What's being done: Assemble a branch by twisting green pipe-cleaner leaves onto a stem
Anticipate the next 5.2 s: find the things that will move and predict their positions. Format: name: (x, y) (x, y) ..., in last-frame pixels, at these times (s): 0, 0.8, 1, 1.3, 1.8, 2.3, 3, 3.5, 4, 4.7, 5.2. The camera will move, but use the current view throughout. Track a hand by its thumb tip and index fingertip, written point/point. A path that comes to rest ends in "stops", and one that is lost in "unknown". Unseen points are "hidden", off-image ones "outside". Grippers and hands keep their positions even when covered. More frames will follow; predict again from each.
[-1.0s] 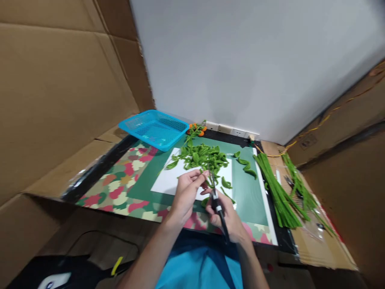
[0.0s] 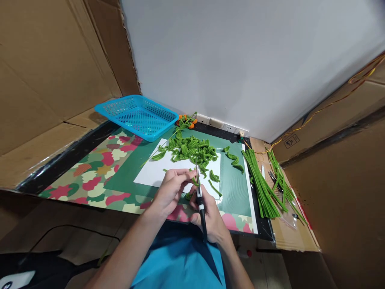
left hand: (200, 175)/(195, 180) (203, 175)/(197, 180) (203, 174)/(198, 179) (202, 174)/(199, 180) (203, 174)/(197, 183) (207, 177)/(200, 181) (207, 177)/(200, 182) (207, 176)/(199, 184) (210, 176)/(202, 182) stops
right hand: (188, 218)/(191, 202) (189, 217)/(189, 201) (184, 215)/(190, 201) (184, 212)/(189, 200) (187, 206)/(190, 202) (188, 207)/(189, 200) (188, 207)/(189, 198) (188, 207)/(189, 191) (190, 213)/(192, 204) (186, 210)/(189, 190) (186, 212)/(187, 193)

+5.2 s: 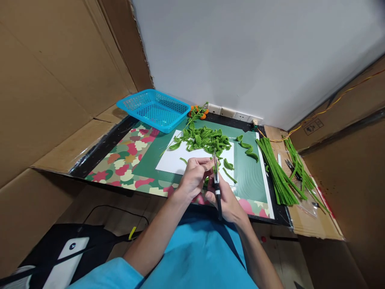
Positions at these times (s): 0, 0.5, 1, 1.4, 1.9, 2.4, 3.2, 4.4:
black and white scissors: (217, 185) (216, 186) (216, 186) (218, 186) (227, 188) (230, 187) (229, 186) (251, 167)
short green pipe cleaner piece: (215, 169) (215, 169) (218, 169) (216, 162) (208, 157) (204, 157) (213, 161) (202, 161)
short green pipe cleaner piece: hidden hidden hidden (214, 162) (205, 159) (202, 159) (211, 165) (203, 163)
left hand: (223, 161)/(217, 166) (222, 160)/(217, 166) (223, 161)/(216, 168) (219, 153)/(215, 160) (208, 145)/(206, 155) (200, 144)/(200, 152) (213, 150)/(210, 164) (205, 160)/(204, 164)
right hand: (204, 192)/(203, 176) (201, 195)/(202, 177) (202, 194)/(202, 181) (203, 197)/(210, 187) (212, 197)/(218, 188) (223, 191)/(222, 183) (227, 186)/(227, 186) (252, 176)/(254, 164)

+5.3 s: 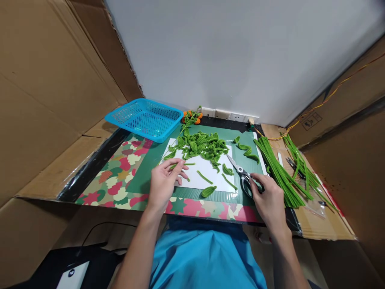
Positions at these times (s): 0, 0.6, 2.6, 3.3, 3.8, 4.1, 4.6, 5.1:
black and white scissors: (243, 174) (248, 160) stops
short green pipe cleaner piece: (185, 165) (225, 187) (237, 145) (217, 148) (216, 150) (218, 151) stops
left hand: (186, 162)/(185, 163) (225, 185)/(225, 183) unknown
right hand: (251, 179)/(248, 176) (226, 189)/(223, 187) (238, 143)/(238, 146) (223, 144)/(222, 149) (223, 144)/(218, 152) (227, 141)/(221, 147) (219, 144)/(215, 148) (220, 148)/(215, 150)

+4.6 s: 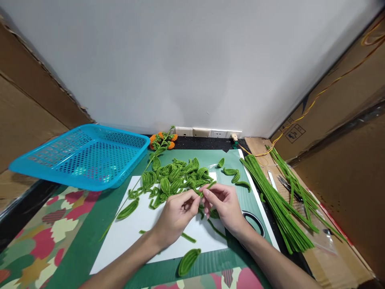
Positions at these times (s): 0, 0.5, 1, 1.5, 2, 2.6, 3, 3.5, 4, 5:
short green pipe cleaner piece: (205, 190) (205, 191) (204, 192) (199, 196) (199, 198) (189, 204) (186, 207) (187, 205) (198, 196) (201, 196)
left hand: (201, 198)/(199, 211) (202, 198)/(198, 209) (201, 201)/(202, 206) (199, 196)/(199, 201) (199, 194)/(200, 199) (192, 187)/(192, 192) (188, 183)/(189, 189) (184, 182)/(190, 190) (193, 192)/(196, 202) (200, 193)/(201, 203)
right hand: (203, 190)/(199, 193) (206, 191)/(200, 193) (207, 195)/(198, 182) (202, 203)/(192, 203) (201, 199)/(197, 200) (198, 212)/(189, 199) (194, 209)/(193, 210) (192, 213)/(190, 215) (204, 197)/(201, 199) (203, 199)/(200, 203)

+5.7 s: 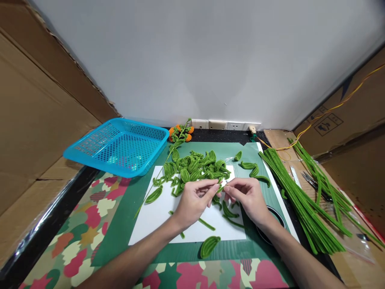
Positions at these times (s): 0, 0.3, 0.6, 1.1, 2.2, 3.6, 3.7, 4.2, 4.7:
left hand: (220, 186)/(223, 183) (222, 189)/(222, 176) (220, 187)/(224, 177) (221, 189)/(225, 183) (221, 191)/(222, 188) (218, 184)/(220, 183) (218, 183)/(220, 186) (220, 187)/(222, 194) (220, 188)/(222, 181)
right hand: (223, 187)/(223, 194) (224, 185)/(225, 192) (222, 185)/(222, 189) (224, 184)/(223, 190) (224, 185)/(223, 182) (223, 191)/(218, 184) (226, 189)/(219, 186) (224, 185)/(222, 188) (225, 185)/(224, 184)

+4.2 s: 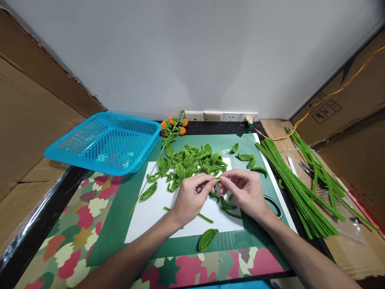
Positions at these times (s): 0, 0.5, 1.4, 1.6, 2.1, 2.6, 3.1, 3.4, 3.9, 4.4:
left hand: (216, 181)/(218, 188) (216, 182)/(218, 175) (216, 181)/(215, 176) (215, 181)/(214, 176) (213, 181)/(215, 177) (213, 181)/(217, 174) (214, 183)/(217, 184) (215, 185)/(217, 186) (221, 184)/(215, 184) (218, 181)/(213, 180)
right hand: (219, 179)/(218, 182) (220, 179)/(220, 178) (220, 177)/(222, 187) (221, 178)/(220, 184) (224, 181)/(224, 191) (220, 184)/(216, 188) (219, 183)/(218, 190) (218, 184)/(220, 193) (221, 181)/(221, 192) (220, 180)/(219, 182)

